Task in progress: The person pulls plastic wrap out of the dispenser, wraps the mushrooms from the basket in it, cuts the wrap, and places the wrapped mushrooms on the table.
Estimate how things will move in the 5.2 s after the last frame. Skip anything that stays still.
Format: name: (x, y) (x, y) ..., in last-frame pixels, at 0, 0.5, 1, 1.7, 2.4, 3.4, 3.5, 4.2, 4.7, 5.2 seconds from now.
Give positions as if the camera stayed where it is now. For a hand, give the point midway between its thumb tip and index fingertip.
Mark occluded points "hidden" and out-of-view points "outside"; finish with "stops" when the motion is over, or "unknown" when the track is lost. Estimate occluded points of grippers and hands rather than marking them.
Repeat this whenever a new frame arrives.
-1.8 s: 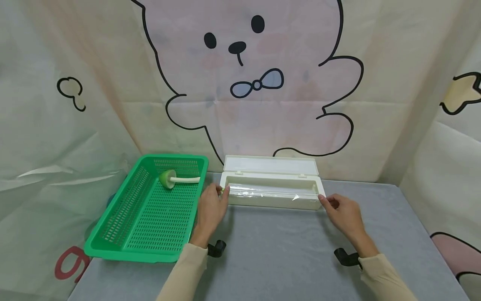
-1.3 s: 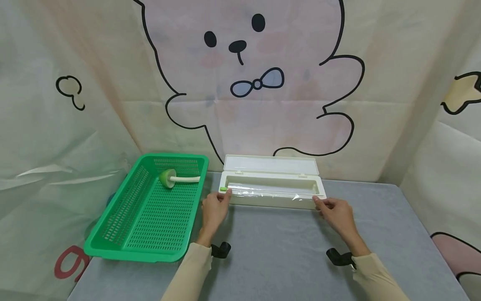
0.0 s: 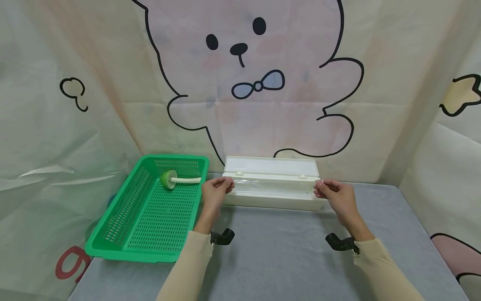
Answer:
clear plastic wrap: (274, 186) (274, 182) (275, 178) (276, 175) (276, 174) (277, 172) (277, 172) (278, 175) (278, 193) (276, 212)
left hand: (233, 179) (233, 171) (232, 165) (233, 162) (234, 160) (232, 155) (231, 155) (231, 160) (231, 187) (236, 218)
right hand: (321, 183) (325, 177) (327, 171) (329, 166) (331, 164) (335, 160) (336, 160) (340, 168) (342, 198) (329, 229)

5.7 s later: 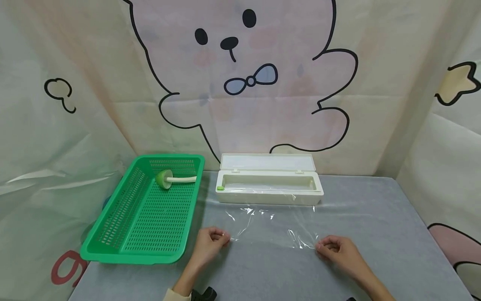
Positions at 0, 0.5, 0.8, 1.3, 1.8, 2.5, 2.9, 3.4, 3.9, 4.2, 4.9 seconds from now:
left hand: (232, 239) (229, 247) (228, 243) (233, 223) (209, 182) (169, 167) (163, 169) (162, 171) (162, 173) stops
right hand: (321, 250) (322, 258) (324, 250) (307, 227) (305, 227) unknown

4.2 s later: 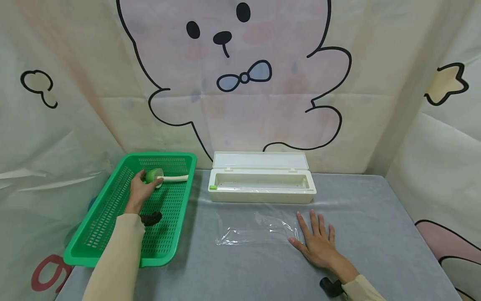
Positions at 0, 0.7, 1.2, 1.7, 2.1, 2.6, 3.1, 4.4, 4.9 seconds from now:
green-capped mushroom with white stem: (165, 178) (164, 178) (165, 178) (164, 178) (164, 178) (163, 178) (161, 176) (158, 165) (173, 164)
left hand: (153, 174) (153, 175) (153, 175) (153, 174) (153, 174) (153, 174) (150, 171) (146, 158) (160, 159)

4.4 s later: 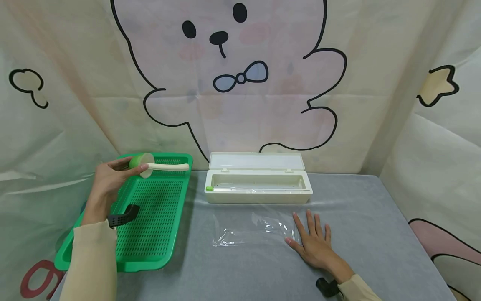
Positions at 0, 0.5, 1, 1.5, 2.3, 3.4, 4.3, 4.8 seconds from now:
green-capped mushroom with white stem: (153, 166) (169, 165) (187, 171) (207, 181) (242, 199) (255, 215) stops
left hand: (140, 159) (155, 160) (175, 167) (197, 176) (233, 194) (252, 214) (250, 217) (229, 238)

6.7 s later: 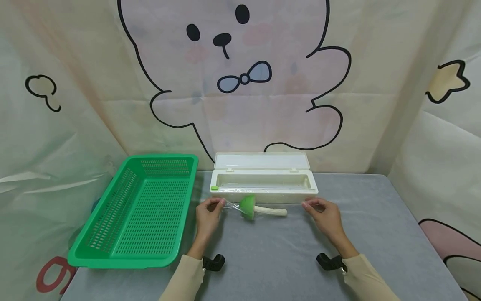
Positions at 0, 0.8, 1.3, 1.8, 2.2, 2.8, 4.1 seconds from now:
green-capped mushroom with white stem: (259, 209) (260, 208) (260, 198) (260, 190) (261, 188) stops
clear plastic wrap: (265, 208) (266, 206) (266, 197) (265, 189) (266, 188) (269, 184) (270, 185)
left hand: (226, 201) (228, 200) (225, 189) (224, 181) (223, 178) (224, 174) (221, 175)
right hand: (308, 205) (311, 203) (312, 191) (314, 183) (316, 180) (322, 177) (329, 178)

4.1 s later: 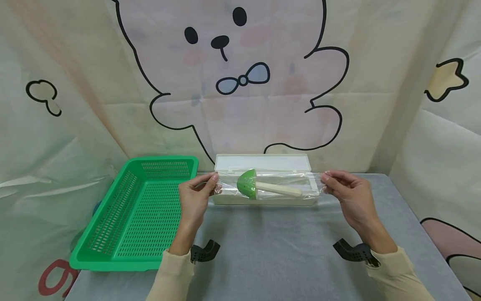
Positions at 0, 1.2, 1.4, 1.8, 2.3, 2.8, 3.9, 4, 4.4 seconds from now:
green-capped mushroom with white stem: (262, 186) (264, 232) (263, 238) (263, 242) (263, 241) (263, 242) (263, 225) stops
clear plastic wrap: (269, 186) (269, 218) (269, 223) (267, 225) (268, 226) (268, 227) (267, 217) stops
left hand: (220, 176) (225, 220) (226, 227) (229, 234) (227, 227) (239, 242) (233, 232) (233, 232) (235, 226)
right hand: (328, 178) (319, 227) (316, 232) (314, 238) (317, 233) (308, 248) (308, 221) (305, 220) (303, 224)

